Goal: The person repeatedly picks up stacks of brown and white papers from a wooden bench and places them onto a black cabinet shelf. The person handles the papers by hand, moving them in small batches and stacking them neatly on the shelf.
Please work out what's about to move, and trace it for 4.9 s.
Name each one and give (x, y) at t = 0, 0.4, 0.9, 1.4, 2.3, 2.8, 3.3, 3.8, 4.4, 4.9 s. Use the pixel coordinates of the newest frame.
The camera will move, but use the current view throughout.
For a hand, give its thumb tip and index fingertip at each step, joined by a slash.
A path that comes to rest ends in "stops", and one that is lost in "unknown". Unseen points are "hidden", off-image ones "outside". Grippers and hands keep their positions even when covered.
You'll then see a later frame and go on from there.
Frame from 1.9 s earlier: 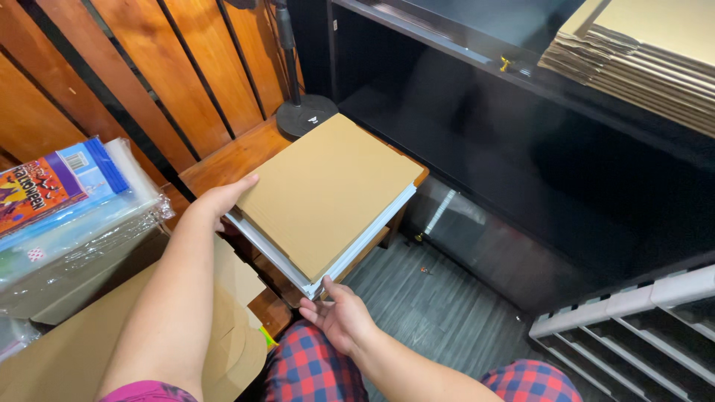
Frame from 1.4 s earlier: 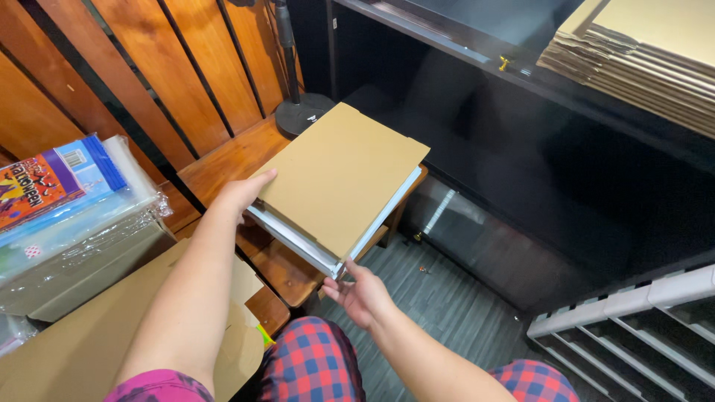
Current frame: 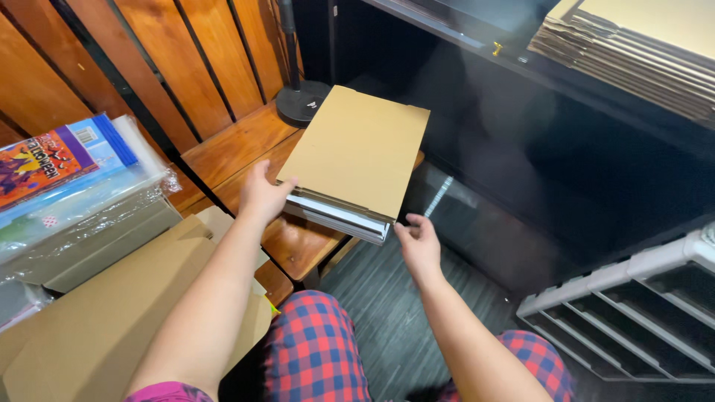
flat brown cardboard sheet: (357, 148) (359, 149) (358, 148) (359, 145) (356, 146) (355, 145) (358, 144) (362, 114) (636, 12) (714, 27)
stack of white and brown sheets: (353, 170) (377, 164) stops
left hand: (297, 181)/(267, 163) (290, 186)/(281, 163) (292, 190)/(290, 173) (289, 188)/(287, 173) (289, 188)/(280, 166) (288, 183)/(276, 165) (288, 171)/(277, 162) (276, 178)/(259, 166) (499, 83)/(475, 52) (592, 47)/(567, 23)
right hand: (395, 224)/(407, 218) (385, 222)/(400, 198) (385, 219)/(394, 203) (384, 219)/(394, 203) (383, 218)/(392, 204) (388, 214)/(399, 200) (407, 204)/(415, 193) (433, 193)/(444, 170) outside outside

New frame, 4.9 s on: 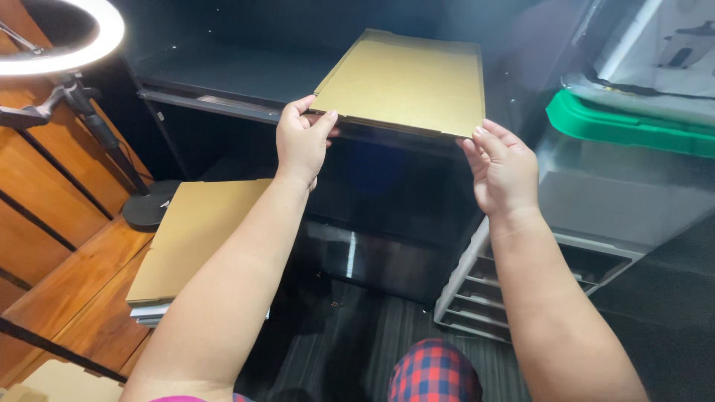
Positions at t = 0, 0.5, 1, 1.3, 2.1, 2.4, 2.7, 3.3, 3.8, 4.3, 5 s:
flat brown cardboard sheet: (409, 80) (410, 81) (411, 69) (413, 67) (412, 65) (411, 66) (412, 67) (409, 76) stops
left hand: (333, 112)/(315, 98) (325, 111)/(318, 97) (334, 94)/(329, 86) (338, 91)/(334, 85) (340, 88)/(336, 84) (341, 88)/(339, 83) (340, 88)/(338, 82) (318, 134)/(311, 117) (188, 270)/(183, 263) (150, 307)/(138, 296) (169, 311)/(129, 291)
right hand: (478, 130)/(483, 124) (478, 135)/(485, 123) (470, 114)/(473, 104) (470, 109)/(473, 100) (471, 106)/(472, 100) (470, 110)/(471, 103) (470, 109)/(471, 103) (472, 126)/(489, 107) (380, 205)/(381, 199) (293, 273)/(292, 265) (256, 300)/(261, 274)

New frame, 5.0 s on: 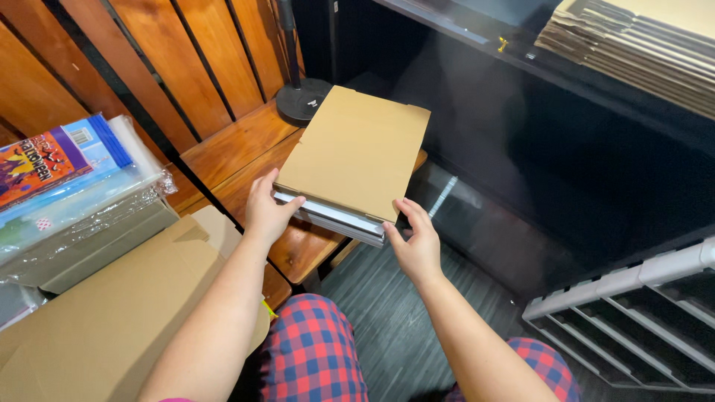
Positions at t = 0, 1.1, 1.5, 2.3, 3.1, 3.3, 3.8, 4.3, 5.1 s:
flat brown cardboard sheet: (356, 151) (355, 151) (353, 154) (355, 164) (360, 168) (361, 168) (388, 114) outside outside
left hand: (303, 202)/(276, 172) (301, 201)/(276, 174) (296, 203)/(275, 182) (300, 219)/(280, 213) (299, 224)/(284, 209) (297, 224)/(283, 208) (287, 187)/(271, 163) (467, 62)/(434, 20) (643, 27)/outside
right hand: (384, 224)/(396, 201) (382, 226)/(395, 206) (385, 226)/(399, 208) (408, 219)/(420, 200) (414, 219)/(421, 205) (415, 220)/(421, 205) (459, 180)/(459, 157) (714, 93)/outside outside

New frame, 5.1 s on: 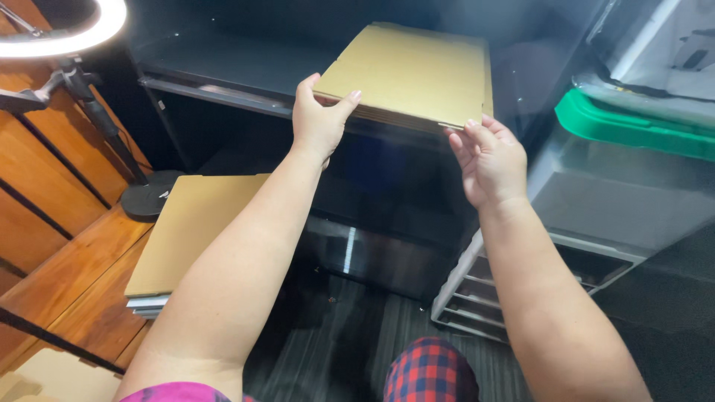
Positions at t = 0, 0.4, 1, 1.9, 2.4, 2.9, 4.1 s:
flat brown cardboard sheet: (411, 74) (409, 74) (412, 65) (414, 59) (417, 60) (416, 60) (401, 61)
left hand: (357, 93)/(317, 75) (324, 99)/(308, 86) (336, 85)/(327, 71) (337, 73)/(339, 67) (342, 76)/(344, 68) (342, 77)/(348, 71) (180, 268)/(155, 316)
right hand: (466, 123)/(479, 116) (476, 132)/(496, 115) (477, 116)/(486, 102) (480, 102)/(482, 95) (481, 104)/(483, 96) (483, 105)/(480, 99) (312, 228)/(307, 228)

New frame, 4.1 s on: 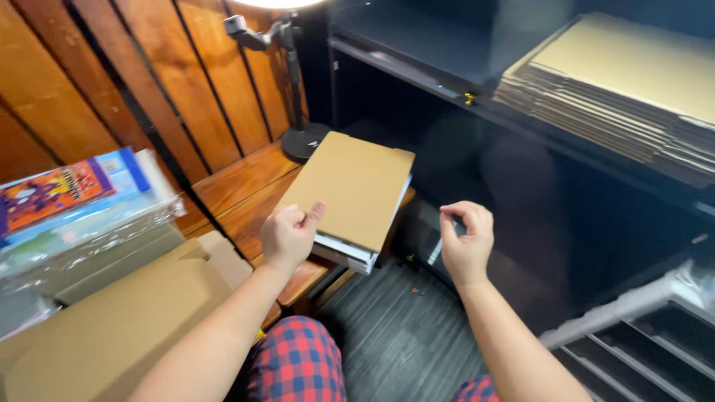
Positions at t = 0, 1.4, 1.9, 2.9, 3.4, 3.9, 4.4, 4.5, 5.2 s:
flat brown cardboard sheet: (347, 188) (344, 188) (345, 189) (335, 191) (337, 193) (338, 193) (339, 169) (345, 154) (503, 38)
left hand: (325, 207)/(296, 238) (290, 229)/(274, 204) (293, 231)/(272, 204) (290, 218)/(279, 230) (285, 236)/(272, 220) (289, 234)/(277, 217) (288, 216)/(270, 191) (295, 204)/(274, 173) (414, 84)/(391, 56)
right hand: (445, 213)/(443, 211) (363, 253)/(378, 232) (363, 253)/(378, 232) (370, 252)/(395, 227) (390, 242)/(398, 229) (391, 241)/(397, 230) (404, 218)/(407, 205) (416, 203)/(418, 189) (590, 120)/(595, 105)

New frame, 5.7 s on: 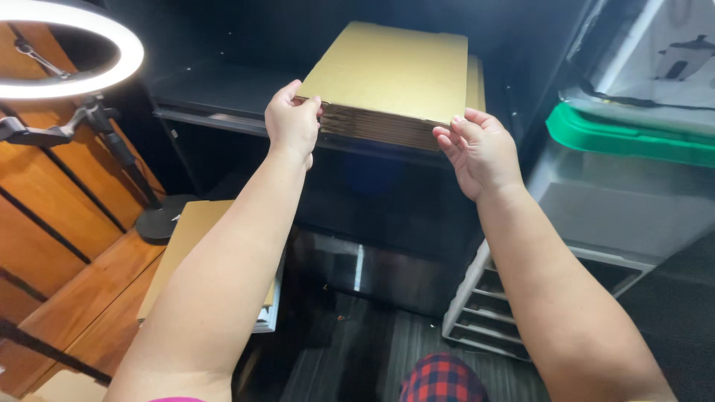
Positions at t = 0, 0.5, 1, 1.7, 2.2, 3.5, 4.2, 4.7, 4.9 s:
flat brown cardboard sheet: (391, 71) (409, 85) stops
left hand: (317, 99)/(299, 84) (335, 107)/(318, 96) (329, 108)/(330, 97) (346, 103)/(344, 94) (344, 101)/(343, 92) (242, 231)/(226, 218) (173, 317)/(168, 306) (182, 324)/(165, 306) (183, 325)/(163, 306)
right hand: (455, 117)/(464, 112) (467, 122)/(481, 121) (466, 134)/(474, 120) (477, 120)/(479, 108) (476, 117)/(478, 106) (412, 208)/(414, 199) (286, 299)/(283, 281) (259, 313)/(268, 283) (259, 313)/(267, 286)

